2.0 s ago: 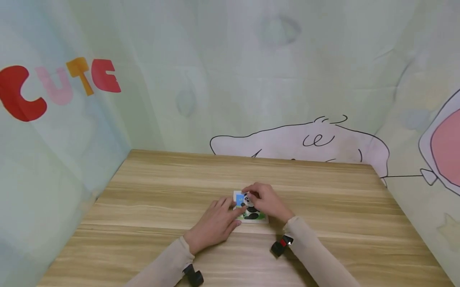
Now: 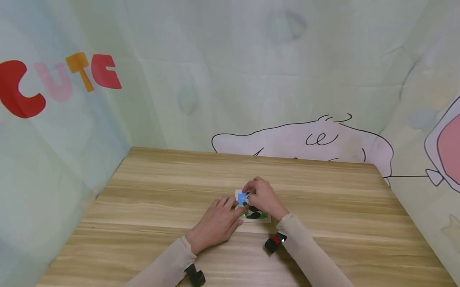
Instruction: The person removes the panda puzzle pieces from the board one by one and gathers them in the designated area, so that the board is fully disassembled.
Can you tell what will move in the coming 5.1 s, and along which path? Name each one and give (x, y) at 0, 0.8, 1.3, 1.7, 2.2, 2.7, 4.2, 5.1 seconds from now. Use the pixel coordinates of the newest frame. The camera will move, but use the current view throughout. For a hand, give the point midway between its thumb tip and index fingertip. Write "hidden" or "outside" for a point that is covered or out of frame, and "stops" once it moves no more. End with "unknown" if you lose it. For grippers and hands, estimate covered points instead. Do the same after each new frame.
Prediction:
blue sky corner puzzle piece: (242, 198) (242, 198) (242, 197) (242, 197) (243, 196) (273, 185) (286, 189) (286, 189)
right hand: (240, 195) (239, 195) (240, 196) (241, 194) (234, 191) (264, 181) (251, 194) (251, 196)

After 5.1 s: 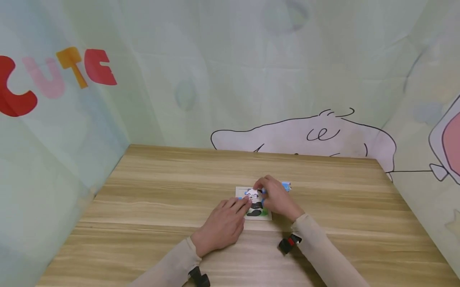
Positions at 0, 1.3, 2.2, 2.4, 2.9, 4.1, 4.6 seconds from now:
panda head puzzle piece: (252, 193) (264, 184) (303, 185) stops
right hand: (251, 193) (256, 180) (294, 181) (293, 182) (292, 180) (254, 197) (254, 197)

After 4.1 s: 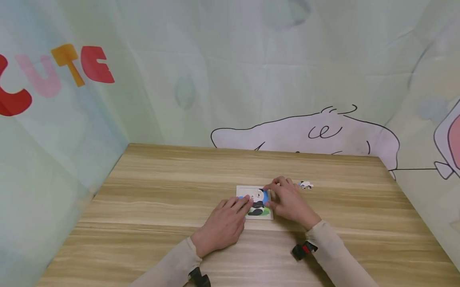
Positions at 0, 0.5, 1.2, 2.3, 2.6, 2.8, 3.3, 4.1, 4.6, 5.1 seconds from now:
panda ear and sky puzzle piece: (263, 194) (263, 193) (263, 192) (297, 183) (319, 182) (323, 185) stops
right hand: (255, 196) (255, 196) (254, 195) (290, 176) (311, 176) (315, 180) (315, 180) (298, 179) (243, 196) (241, 198)

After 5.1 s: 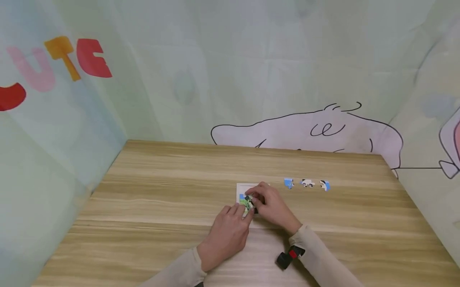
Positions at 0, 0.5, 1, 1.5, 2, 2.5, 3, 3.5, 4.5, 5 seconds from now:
sky and bamboo puzzle piece: (245, 199) (245, 199) (246, 198) (266, 191) (292, 200) stops
panda chest puzzle piece: (255, 200) (255, 200) (255, 200) (255, 200) (255, 200) (255, 200) (255, 200) (255, 200) (256, 197) (271, 191)
right hand: (241, 196) (242, 196) (240, 193) (260, 186) (284, 192) (285, 195) (280, 191) (249, 196) (248, 195) (267, 185)

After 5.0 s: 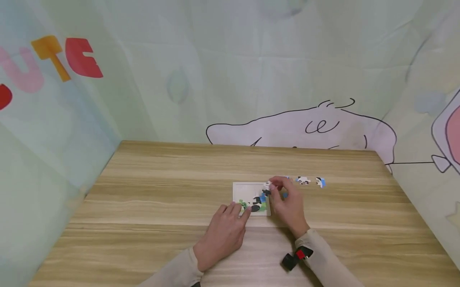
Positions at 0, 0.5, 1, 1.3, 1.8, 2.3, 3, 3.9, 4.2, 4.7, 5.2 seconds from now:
panda chest puzzle piece: (267, 189) (307, 194) stops
panda shoulder and sky puzzle piece: (260, 199) (260, 199) (260, 199) (260, 199) (260, 199) (260, 199) (260, 197) (295, 185) (319, 189) (322, 196) (322, 196)
right hand: (262, 183) (301, 188) (299, 191) (300, 191) (300, 189) (264, 194) (254, 199) (291, 182) (314, 185) (317, 191) (317, 194)

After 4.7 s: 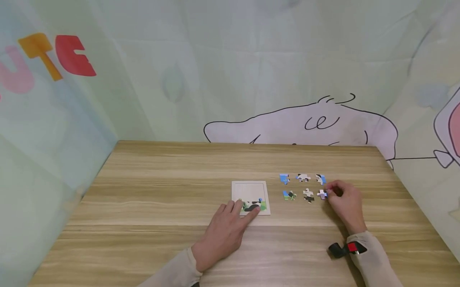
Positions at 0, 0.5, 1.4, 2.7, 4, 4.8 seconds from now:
green grass corner puzzle piece: (244, 205) (244, 205) (242, 206) (246, 204) (292, 210) (295, 209)
right hand: (317, 189) (318, 191) (238, 198) (239, 194) (284, 203) (249, 199)

